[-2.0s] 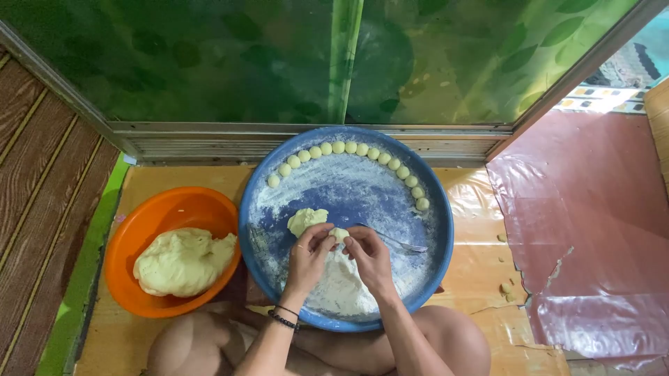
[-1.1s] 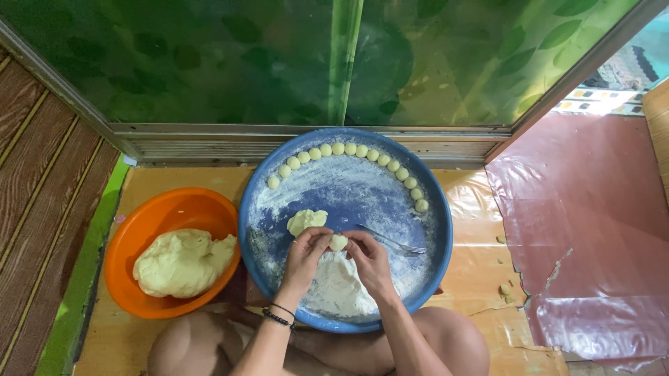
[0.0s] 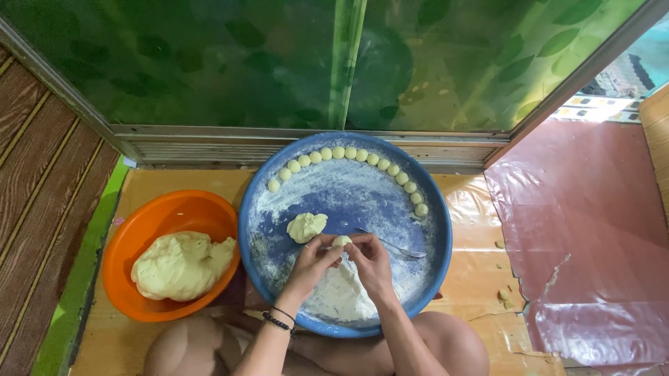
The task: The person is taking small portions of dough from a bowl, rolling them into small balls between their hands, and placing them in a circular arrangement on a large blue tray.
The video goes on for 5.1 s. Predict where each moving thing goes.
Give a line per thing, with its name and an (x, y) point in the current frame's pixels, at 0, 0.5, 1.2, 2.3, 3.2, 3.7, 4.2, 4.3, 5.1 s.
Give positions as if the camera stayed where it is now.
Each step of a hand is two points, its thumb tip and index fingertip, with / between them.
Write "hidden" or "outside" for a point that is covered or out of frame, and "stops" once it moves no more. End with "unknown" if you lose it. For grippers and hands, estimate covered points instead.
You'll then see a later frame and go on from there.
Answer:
left hand: (343, 247)/(341, 244) (333, 241)/(329, 235) (337, 246)/(336, 243) (342, 249)/(340, 236) (325, 236)/(333, 246) (273, 245)/(300, 211) (277, 334)/(290, 255) (277, 248)/(312, 220) (283, 353)/(308, 269)
right hand: (345, 244)/(349, 242) (343, 244)/(346, 241) (345, 247)/(350, 242) (352, 241)/(348, 235) (323, 265)/(320, 255) (292, 325)/(287, 246) (292, 281)/(306, 223) (287, 300)/(292, 238) (297, 313)/(311, 243)

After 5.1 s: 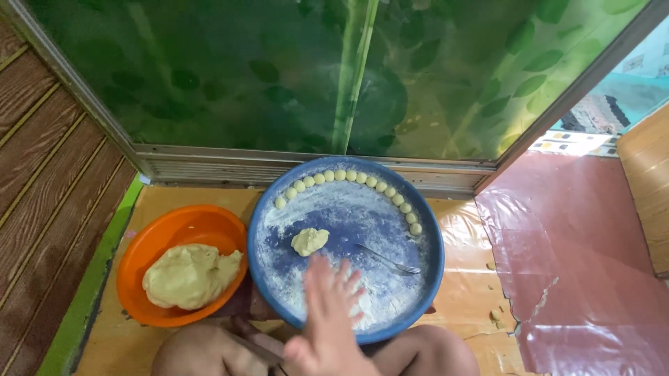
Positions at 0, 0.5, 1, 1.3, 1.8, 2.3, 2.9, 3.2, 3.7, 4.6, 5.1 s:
left hand: (290, 346)/(314, 273) (293, 279)/(340, 262) (286, 355)/(296, 287) (310, 305)/(327, 267) (309, 279)/(345, 268) (283, 351)/(288, 288) (283, 278)/(330, 264) (283, 274)/(325, 257) (299, 288)/(332, 269) (280, 281)/(308, 253) (336, 305)/(324, 264)
right hand: (304, 310)/(318, 250) (306, 315)/(314, 257) (295, 319)/(307, 262) (272, 361)/(278, 293) (320, 288)/(333, 246) (300, 311)/(306, 261) (270, 355)/(274, 288) (279, 347)/(289, 280) (303, 300)/(316, 253) (292, 323)/(303, 263) (308, 324)/(312, 267)

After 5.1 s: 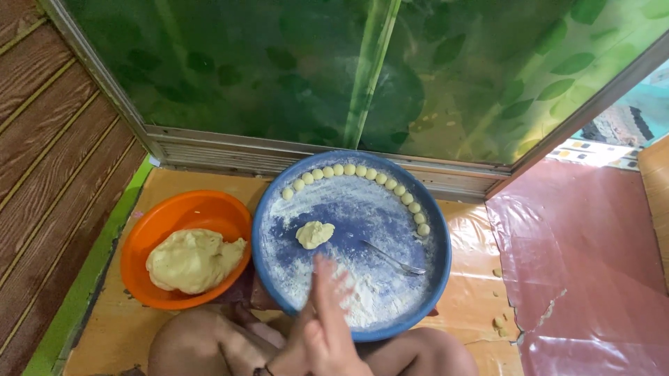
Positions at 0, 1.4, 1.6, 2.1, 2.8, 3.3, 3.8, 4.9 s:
small pale yellow dough piece: hidden (349, 313) (334, 294) (337, 295) (353, 255) (359, 256) (355, 262) (356, 272)
left hand: (342, 301)/(332, 260) (349, 311)/(359, 293) (339, 296)/(341, 289) (339, 303)/(338, 290) (341, 263)/(348, 244) (351, 262)/(351, 251) (359, 272)/(361, 255) (350, 262)/(357, 262)
right hand: (316, 319)/(321, 262) (365, 295)/(366, 292) (366, 297)/(358, 282) (335, 305)/(340, 293) (367, 257)/(360, 244) (368, 263)/(374, 234) (359, 278)/(373, 230) (362, 264)/(359, 257)

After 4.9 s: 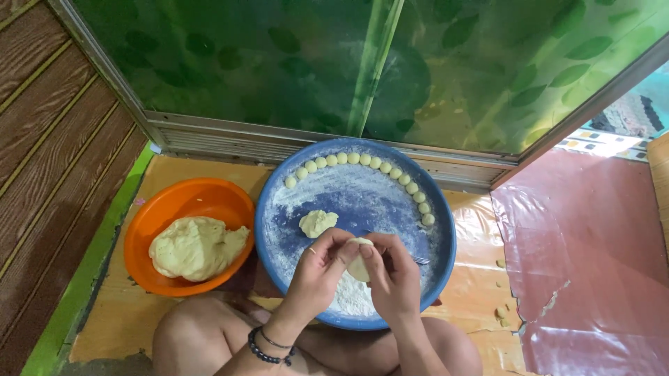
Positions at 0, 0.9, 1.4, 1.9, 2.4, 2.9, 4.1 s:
left hand: (355, 248)/(361, 249) (359, 254)/(355, 243) (351, 252)/(348, 238) (359, 261)/(356, 253) (355, 241)/(352, 242) (346, 238)/(350, 236) (349, 260)/(344, 252)
right hand: (366, 251)/(363, 244) (376, 249)/(377, 246) (364, 257)/(365, 246) (375, 246)/(374, 240) (382, 247)/(379, 240) (372, 249)/(376, 243) (375, 259)/(375, 254)

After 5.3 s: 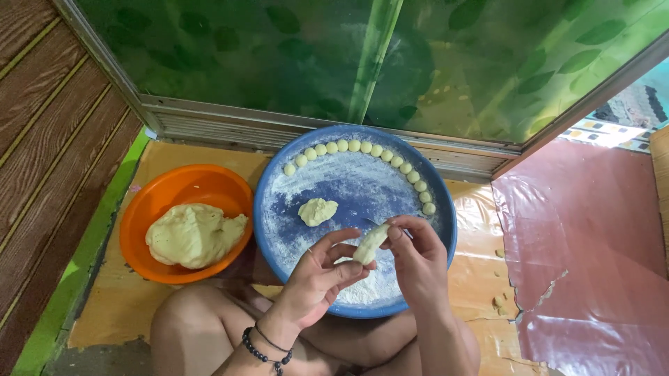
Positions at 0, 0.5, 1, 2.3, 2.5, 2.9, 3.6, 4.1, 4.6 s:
small pale yellow dough piece: (370, 244) (358, 241) (350, 248) (362, 245) stops
left hand: (355, 270)/(357, 232) (359, 257)/(356, 228) (356, 256)/(351, 237) (353, 253)/(353, 239) (352, 255)/(354, 237) (358, 259)/(356, 240) (353, 251)/(350, 241) (349, 253)/(352, 242) (348, 254)/(342, 245)
right hand: (397, 233)/(394, 223) (366, 257)/(363, 245) (356, 266)/(361, 250) (370, 259)/(373, 237) (373, 263)/(374, 244) (384, 255)/(383, 245) (377, 254)/(381, 244) (387, 253)/(389, 242) (381, 255)/(384, 243)

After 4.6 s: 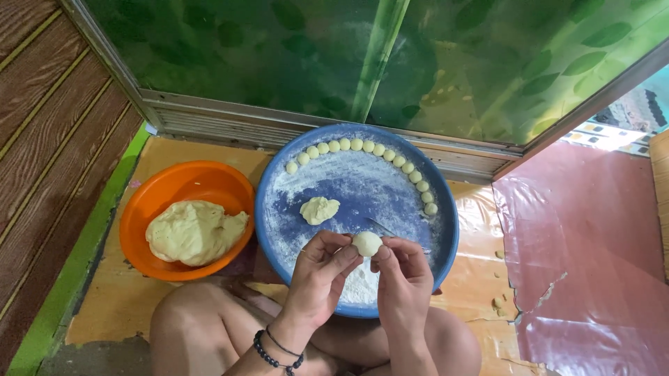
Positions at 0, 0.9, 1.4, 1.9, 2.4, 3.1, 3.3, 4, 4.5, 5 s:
small pale yellow dough piece: (367, 243) (352, 238) (366, 251) (374, 248) (373, 247) (372, 253) (368, 256) (375, 255) (374, 249) (374, 245)
left hand: (351, 254)/(345, 245) (354, 253)/(346, 235) (358, 260)/(358, 245) (362, 261)/(363, 247) (364, 260)/(366, 240) (364, 260)/(371, 245) (359, 255)/(360, 248) (363, 262)/(366, 236) (357, 255)/(364, 248) (364, 256)/(363, 245)
right hand: (384, 255)/(387, 243) (366, 270)/(356, 253) (366, 270)/(373, 240) (372, 265)/(375, 237) (370, 263)/(377, 236) (371, 269)/(374, 240) (362, 278)/(368, 241) (381, 262)/(382, 242) (372, 263)/(378, 239) (374, 266)/(390, 231)

